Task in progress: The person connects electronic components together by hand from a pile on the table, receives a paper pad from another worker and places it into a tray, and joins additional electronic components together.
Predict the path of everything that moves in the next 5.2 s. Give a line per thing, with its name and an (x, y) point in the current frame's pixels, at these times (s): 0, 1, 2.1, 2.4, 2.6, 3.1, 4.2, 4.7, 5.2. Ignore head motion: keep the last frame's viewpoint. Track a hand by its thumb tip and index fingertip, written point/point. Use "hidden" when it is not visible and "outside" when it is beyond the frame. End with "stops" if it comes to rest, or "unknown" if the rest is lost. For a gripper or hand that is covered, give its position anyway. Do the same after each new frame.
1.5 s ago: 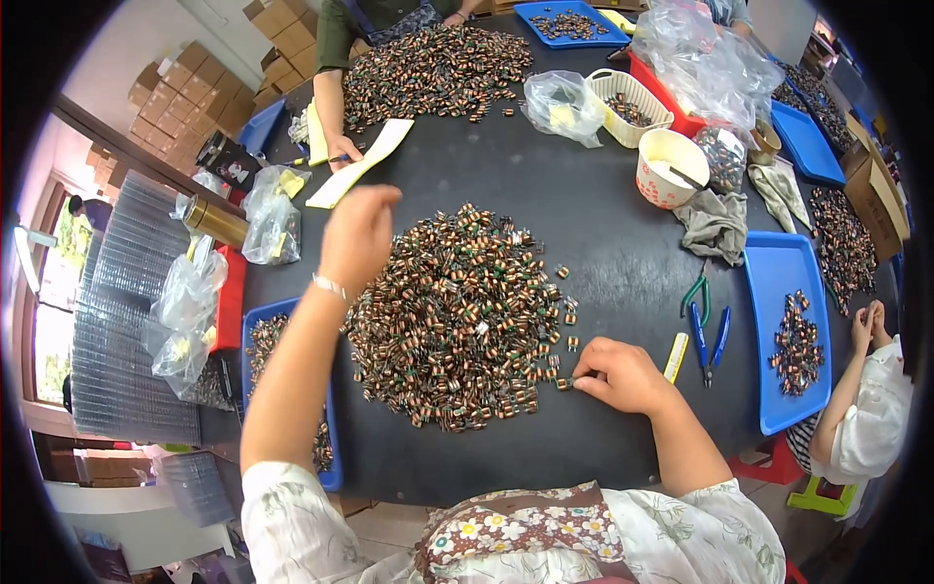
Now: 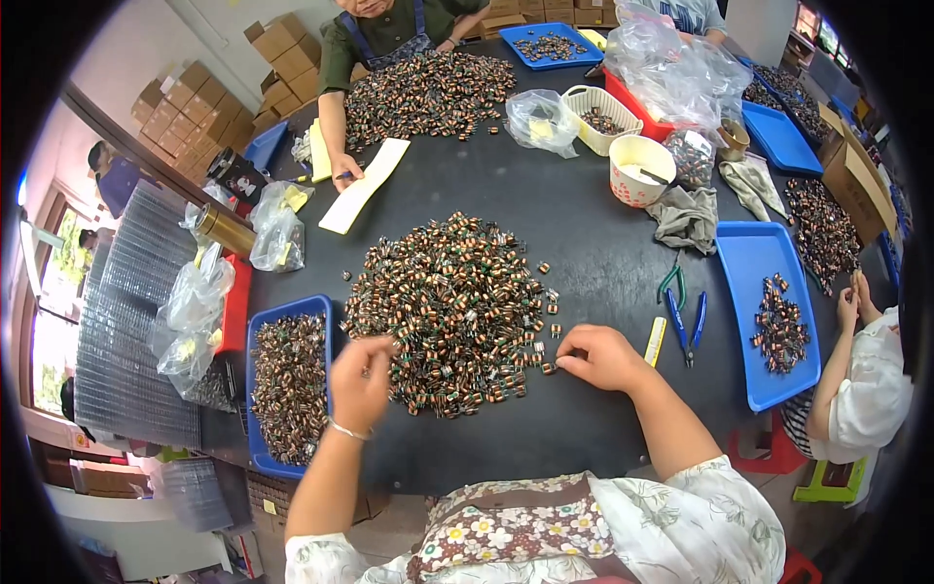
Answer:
small bunch of copper coil components: hidden (535, 422) (523, 405) (529, 412) (532, 416) (532, 421) hidden hidden hidden
left hand: (381, 352)/(390, 345) (535, 424)/(539, 415) (521, 407)/(525, 402) (530, 411)/(534, 411) (526, 412)/(537, 405) (538, 422)/(543, 412) (374, 208)/(370, 196) stops
right hand: (564, 362)/(565, 355) (554, 380)/(540, 365) (539, 395)/(537, 386) (537, 418)/(535, 409) (564, 374)/(560, 360) (571, 370)/(565, 359) (556, 349)/(556, 339) stops

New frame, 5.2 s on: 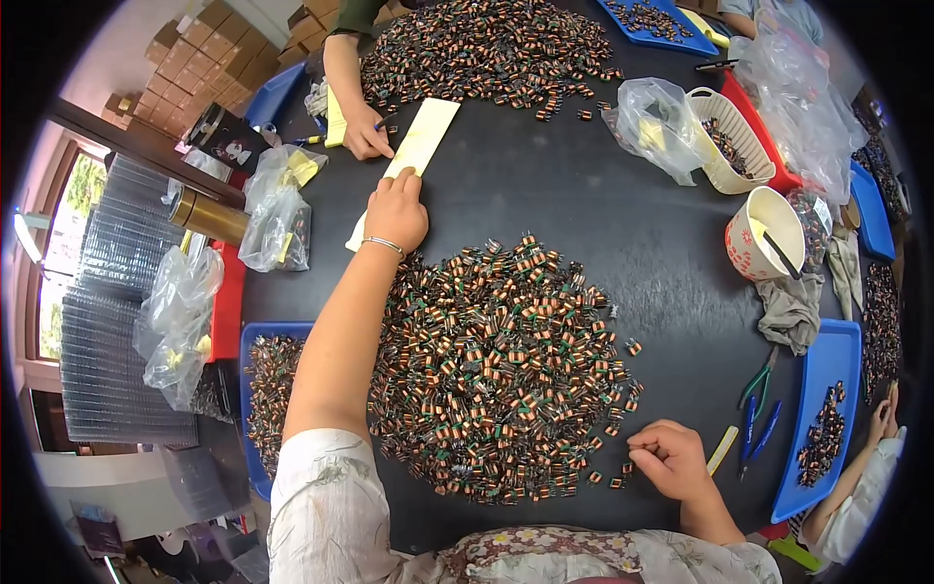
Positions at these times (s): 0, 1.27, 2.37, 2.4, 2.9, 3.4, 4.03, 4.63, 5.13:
left hand: (416, 202)/(416, 182) (412, 200)/(414, 180) (411, 200)/(414, 180) (412, 200)/(414, 179) (408, 199)/(410, 175) (408, 195)/(408, 172) (401, 185)/(400, 173) (404, 184)/(403, 173) (403, 177)/(412, 158)

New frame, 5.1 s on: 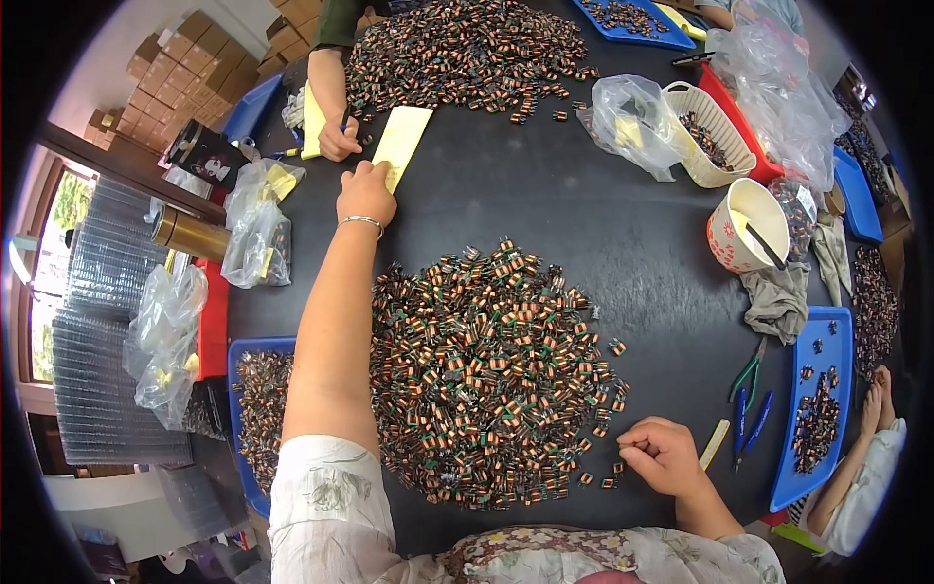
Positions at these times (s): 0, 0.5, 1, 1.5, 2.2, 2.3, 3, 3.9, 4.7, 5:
yellow paper pad: (387, 172) (386, 171) (383, 176) (368, 203) (668, 562) outside (611, 506) (540, 508) (583, 478) (442, 473)
left hand: (379, 187)/(387, 167) (376, 183)/(381, 163) (375, 207)/(354, 186) (362, 243)/(343, 235) outside/(560, 575) outside (557, 532)/(593, 445) (500, 467)/(532, 373) (610, 527)/(625, 463) (453, 509)/(470, 458)
right hand: (625, 452)/(625, 442) (624, 453)/(625, 442) (632, 442)/(633, 436) (636, 439)/(635, 431) (694, 527)/(735, 524) (689, 531)/(728, 527) (616, 541)/(600, 515) (563, 570)/(544, 552) (577, 556)/(561, 537) (567, 540)/(561, 534)

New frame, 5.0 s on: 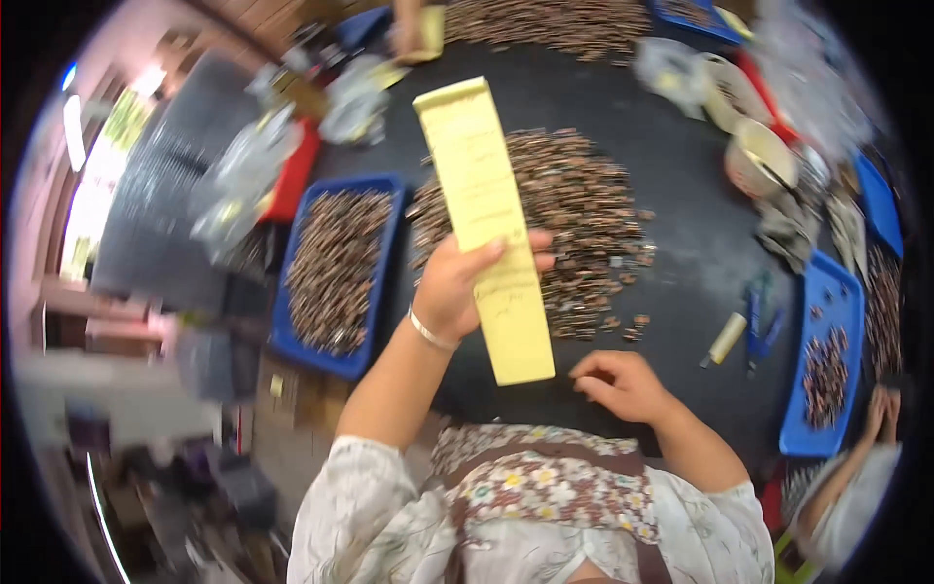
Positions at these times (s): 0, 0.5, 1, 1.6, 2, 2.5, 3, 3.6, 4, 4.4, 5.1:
yellow paper pad: (489, 226) (245, 266) (273, 254) (277, 269) stops
left hand: (494, 243)/(513, 219) (249, 268)/(255, 263) (258, 263)/(259, 263) (355, 212)/(356, 192) (481, 233)/(493, 211) (432, 164)/(423, 157) (412, 153)/(411, 144) (566, 362)/(573, 344) (578, 374)/(582, 366) stops
right hand: (581, 381)/(575, 376) (576, 365)/(571, 359) (579, 353)/(576, 348) (581, 366)/(579, 359) (639, 327)/(638, 319) (648, 338)/(648, 326) (641, 338)/(638, 325) (620, 343)/(616, 325) (634, 343)/(636, 333) (618, 355)/(621, 336) (616, 338)/(613, 324)

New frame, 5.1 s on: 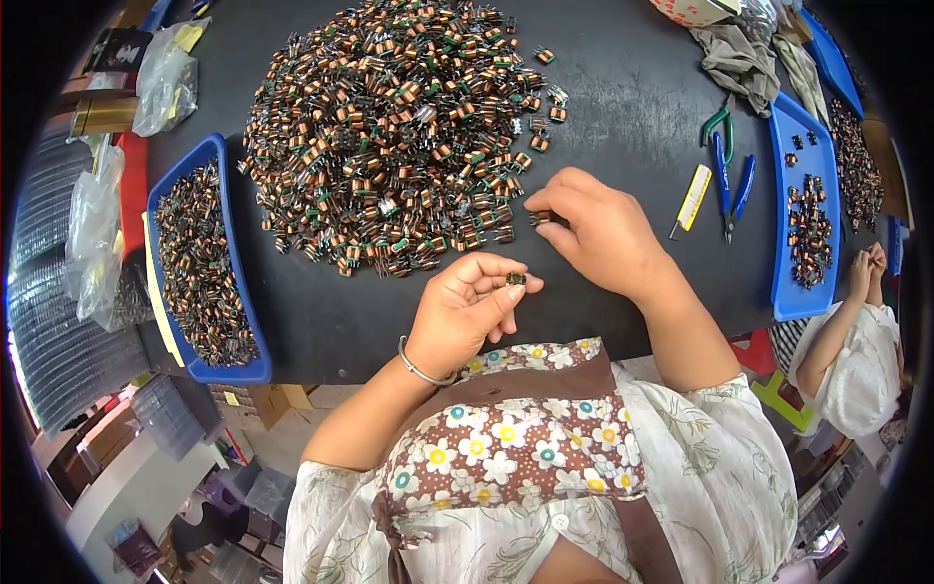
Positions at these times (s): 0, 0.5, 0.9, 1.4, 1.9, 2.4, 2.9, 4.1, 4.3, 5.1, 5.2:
stacked bunch of copper coil components: (515, 279) (498, 279) (490, 273) (494, 265) (492, 263) (490, 274) (497, 279) (500, 274) (503, 279) (500, 275) (502, 270)
left hand: (517, 286)/(520, 271) (509, 286)/(505, 273) (499, 278)/(496, 266) (505, 270)/(499, 255) (499, 263)/(494, 259) (505, 273)/(502, 260) (509, 283)/(514, 265) (510, 279)/(513, 265) (511, 281)/(514, 269) (509, 275)/(509, 263) (507, 276)/(504, 262)
right hand: (553, 224)/(543, 207) (528, 279)/(515, 262) (520, 236)/(512, 218) (521, 267)/(512, 251) (518, 270)/(522, 259) (522, 221)/(517, 192) (538, 204)/(540, 183) (554, 239)/(548, 227) (567, 195)/(556, 170) (555, 241)/(552, 222) (545, 264)/(534, 246)

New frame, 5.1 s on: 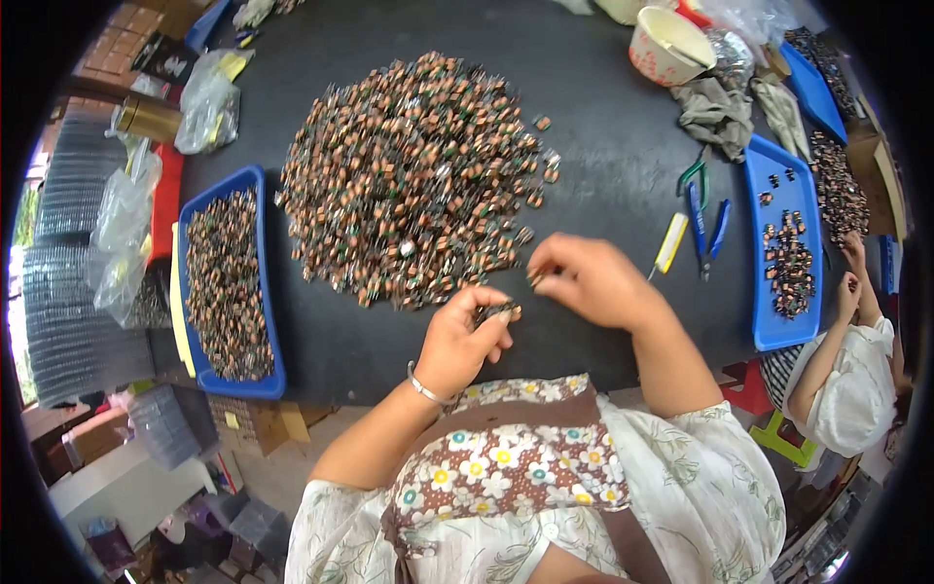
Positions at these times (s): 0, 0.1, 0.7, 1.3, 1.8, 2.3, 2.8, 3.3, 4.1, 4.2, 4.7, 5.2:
stacked bunch of copper coil components: (498, 312) (499, 308) (495, 313) (495, 318) (497, 314) (496, 317) (491, 315) (491, 317) (498, 336) (496, 346) (505, 374) (490, 341)
copper coil component: hidden hidden hidden hidden hidden hidden hidden hidden (522, 281) (521, 282) (515, 291) (508, 300)
left hand: (505, 313)/(505, 303) (504, 313)/(502, 302) (505, 318)/(501, 303) (507, 321)/(501, 307) (508, 320)/(501, 303) (509, 320)/(505, 309) (505, 317)/(500, 306) (512, 319)/(502, 306) (508, 340)/(507, 332) (507, 342)/(510, 342) (520, 334)/(527, 364) (502, 316)/(518, 295)
right hand: (544, 284)/(541, 267) (535, 302)/(525, 287) (525, 274)/(508, 239) (544, 268)/(538, 251) (526, 295)/(511, 293) (531, 286)/(512, 273) (540, 292)/(535, 276) (519, 306)/(516, 298) (527, 289)/(523, 273) (527, 290)/(523, 275) (506, 283)/(503, 255) (523, 298)/(519, 291)

